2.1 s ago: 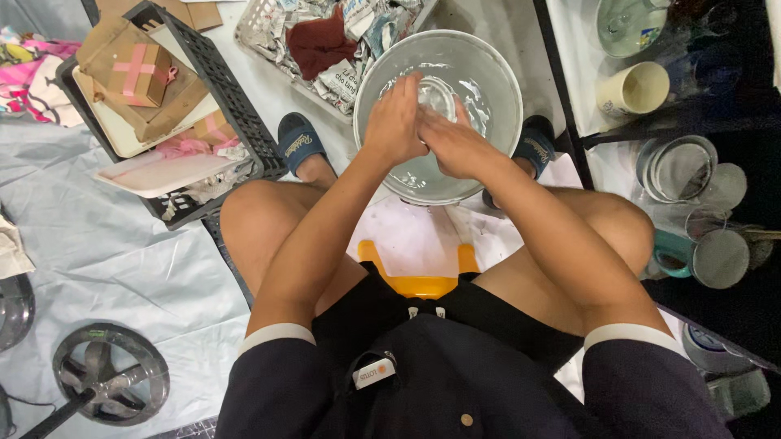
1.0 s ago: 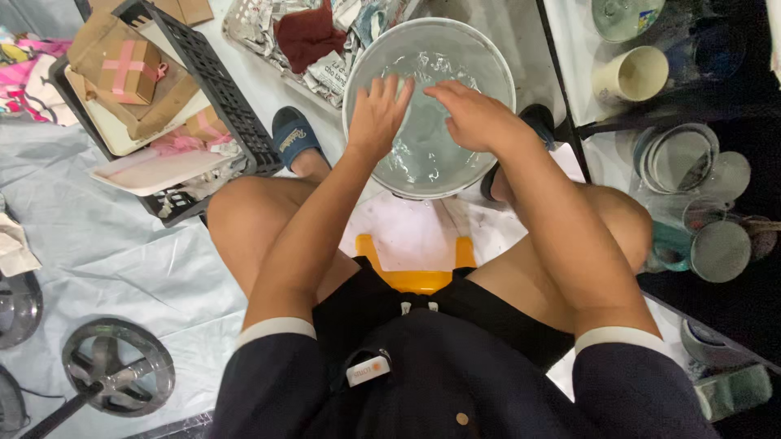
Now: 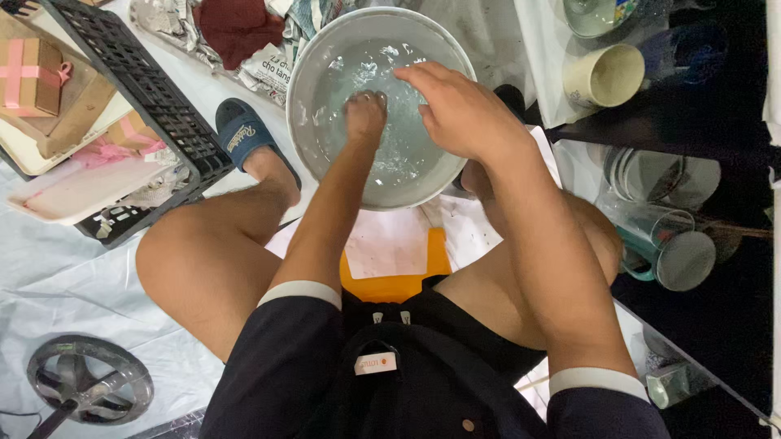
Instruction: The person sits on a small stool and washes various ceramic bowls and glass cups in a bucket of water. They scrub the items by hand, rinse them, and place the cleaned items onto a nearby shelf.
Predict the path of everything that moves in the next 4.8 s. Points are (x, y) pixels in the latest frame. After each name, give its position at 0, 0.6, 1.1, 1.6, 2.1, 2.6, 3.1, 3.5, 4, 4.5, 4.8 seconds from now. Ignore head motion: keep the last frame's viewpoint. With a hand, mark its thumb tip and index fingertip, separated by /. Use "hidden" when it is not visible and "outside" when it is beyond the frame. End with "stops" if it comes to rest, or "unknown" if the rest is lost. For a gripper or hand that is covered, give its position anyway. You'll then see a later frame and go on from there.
small white ceramic bowl: (364, 107) (398, 102) (385, 91) (383, 86) (381, 86) (379, 98) (379, 103) (377, 103) (370, 82) (390, 91) (353, 85)
left hand: (369, 143)/(376, 89) (400, 141)/(382, 60) (381, 143)/(373, 51) (377, 132)/(364, 39) (379, 136)/(367, 49) (380, 145)/(364, 60) (388, 129)/(372, 98) (391, 97)/(379, 101) (354, 50)/(371, 90) (405, 82)/(397, 93) (381, 117)/(370, 96)
right hand: (428, 114)/(399, 72) (429, 86)/(397, 69) (397, 108)/(381, 85) (411, 129)/(400, 107) (418, 138)/(379, 120) (391, 143)/(380, 127) (392, 140)/(394, 116) (392, 131)/(381, 80) (379, 154)/(374, 83) (440, 116)/(416, 78) (422, 111)/(393, 76)

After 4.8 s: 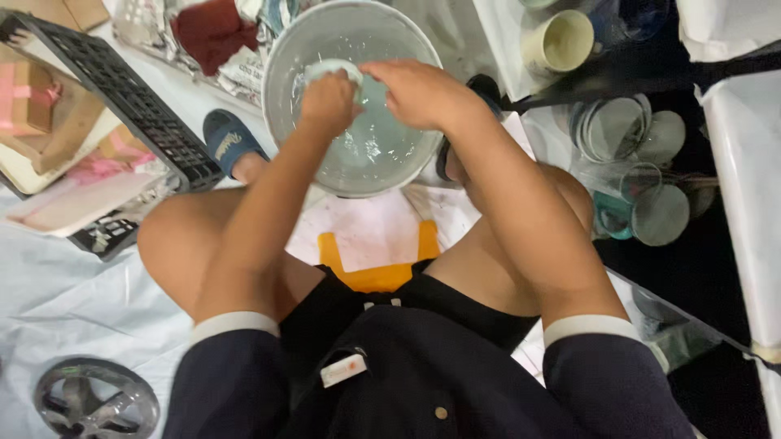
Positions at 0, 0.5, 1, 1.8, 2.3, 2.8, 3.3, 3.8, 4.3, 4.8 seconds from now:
small white ceramic bowl: (332, 80) (353, 100) (362, 116) (373, 145) (366, 122) (369, 128) (353, 111) (353, 108) (387, 113) (386, 82)
left hand: (362, 110)/(350, 90) (362, 122)/(367, 115) (378, 145)/(377, 125) (375, 165)/(375, 133) (367, 142)/(370, 122) (365, 152)/(380, 115) (338, 133)/(354, 89) (339, 131)/(347, 88) (337, 118)/(342, 105) (317, 110)/(328, 78)
right hand: (394, 93)/(363, 62) (388, 104)/(365, 75) (385, 104)/(364, 76) (381, 98)/(362, 69) (381, 100)/(364, 72) (363, 87)/(342, 55) (382, 77)/(358, 67) (349, 129)/(347, 112) (384, 137)/(384, 127) (396, 114)/(397, 114)

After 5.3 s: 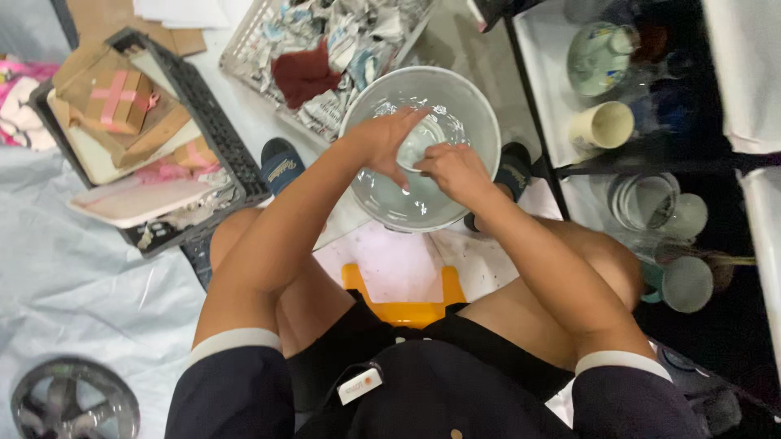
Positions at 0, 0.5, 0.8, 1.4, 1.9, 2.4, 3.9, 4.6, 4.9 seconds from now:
small white ceramic bowl: (417, 146) (423, 148) (425, 144) (428, 139) (427, 138) (423, 133) (404, 175) (403, 154) (394, 177)
left hand: (400, 189)/(425, 106) (410, 181)/(423, 113) (406, 180)/(421, 111) (410, 176)/(425, 107) (409, 179)/(423, 105) (402, 169)/(419, 102) (416, 180)/(389, 162) (420, 165)/(406, 160) (404, 170)/(402, 167)
right hand: (430, 174)/(418, 170) (432, 191)/(414, 141) (425, 197)/(411, 179) (437, 180)/(403, 152) (438, 176)/(415, 143) (444, 177)/(404, 159) (456, 163)/(441, 130) (458, 174)/(442, 144) (458, 174)/(442, 146)

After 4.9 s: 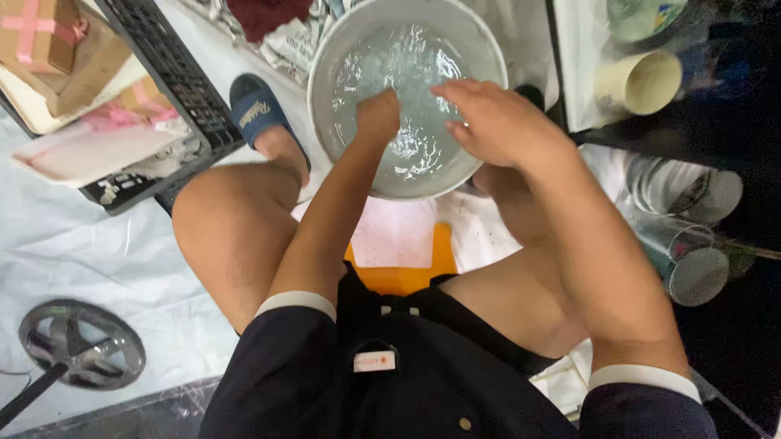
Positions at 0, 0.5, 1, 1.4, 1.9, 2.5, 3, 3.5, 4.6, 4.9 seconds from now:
small white ceramic bowl: (383, 112) (399, 139) (400, 122) (398, 116) (399, 105) (395, 107) (414, 72) (389, 108) (415, 75) (412, 84)
left hand: (395, 103)/(393, 99) (423, 138)/(402, 120) (403, 135)/(401, 117) (404, 129)/(401, 112) (411, 117)/(400, 100) (399, 130)/(407, 102) (422, 91)/(410, 64) (406, 79)/(382, 82) (420, 29)/(416, 62) (418, 31)/(417, 60)
right hand: (451, 127)/(433, 88) (445, 126)/(429, 85) (445, 123)/(429, 82) (443, 127)/(429, 85) (440, 127)/(425, 90) (431, 128)/(417, 93) (432, 133)/(412, 97) (434, 129)/(416, 93) (481, 91)/(475, 40) (475, 91)/(469, 49)

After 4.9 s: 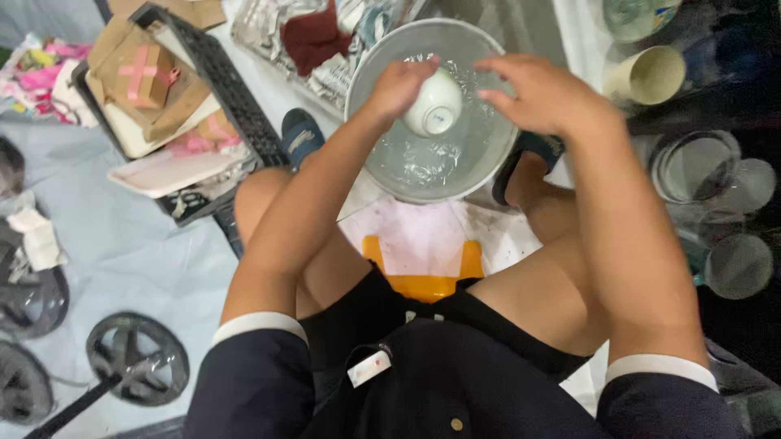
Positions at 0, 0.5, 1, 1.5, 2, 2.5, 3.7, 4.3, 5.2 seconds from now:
small white ceramic bowl: (432, 102) (436, 116) (459, 105) (454, 112) (463, 120) (460, 110) (450, 94) (500, 76) outside
left hand: (435, 57)/(437, 82) (432, 81)/(438, 87) (412, 122)/(415, 106) (411, 145)/(411, 130) (409, 147)/(411, 132) (410, 149)/(410, 135) (411, 103)/(409, 99) (484, 85)/(499, 1) outside
right hand: (483, 99)/(477, 65) (433, 153)/(433, 57) (443, 126)/(462, 83) (443, 138)/(459, 93) (456, 135)/(471, 90) (448, 132)/(469, 87) (445, 125)/(457, 72) (486, 141)/(549, 66) outside

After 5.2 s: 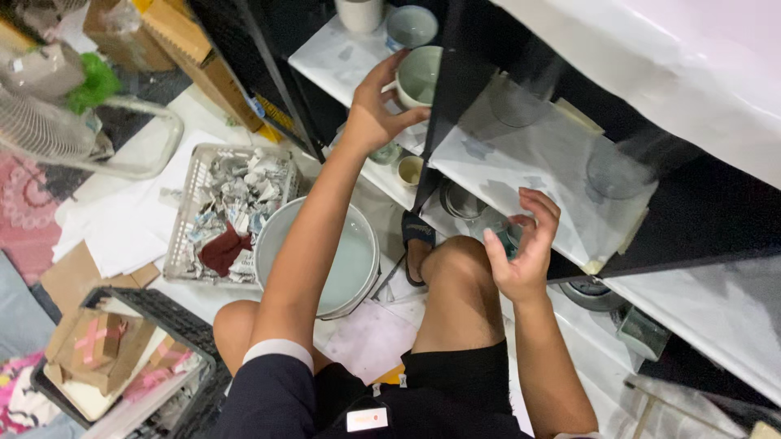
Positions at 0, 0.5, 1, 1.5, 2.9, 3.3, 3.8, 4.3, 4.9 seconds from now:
small white ceramic bowl: (421, 78) (442, 69) (442, 69) hidden hidden hidden hidden hidden hidden
tall clear glass: (525, 85) (528, 84) (532, 83) (445, 213) (334, 240) (337, 242) (320, 227) (323, 223) (312, 232)
left hand: (428, 117)/(400, 48) (575, 129)/(576, 81) (553, 95)/(535, 68) (461, 275)/(471, 280) (276, 243)/(260, 224) (277, 242)/(260, 224) (283, 238)/(266, 222) (279, 229)/(273, 216) (328, 224)/(323, 229)
right hand: (489, 233)/(527, 200) (527, 234)/(564, 203) (499, 258)/(525, 229) (494, 244)/(436, 213) (340, 256)/(342, 228) (340, 264)/(341, 234) (326, 249)/(315, 213) (324, 247)/(313, 214) (327, 252)/(313, 223)

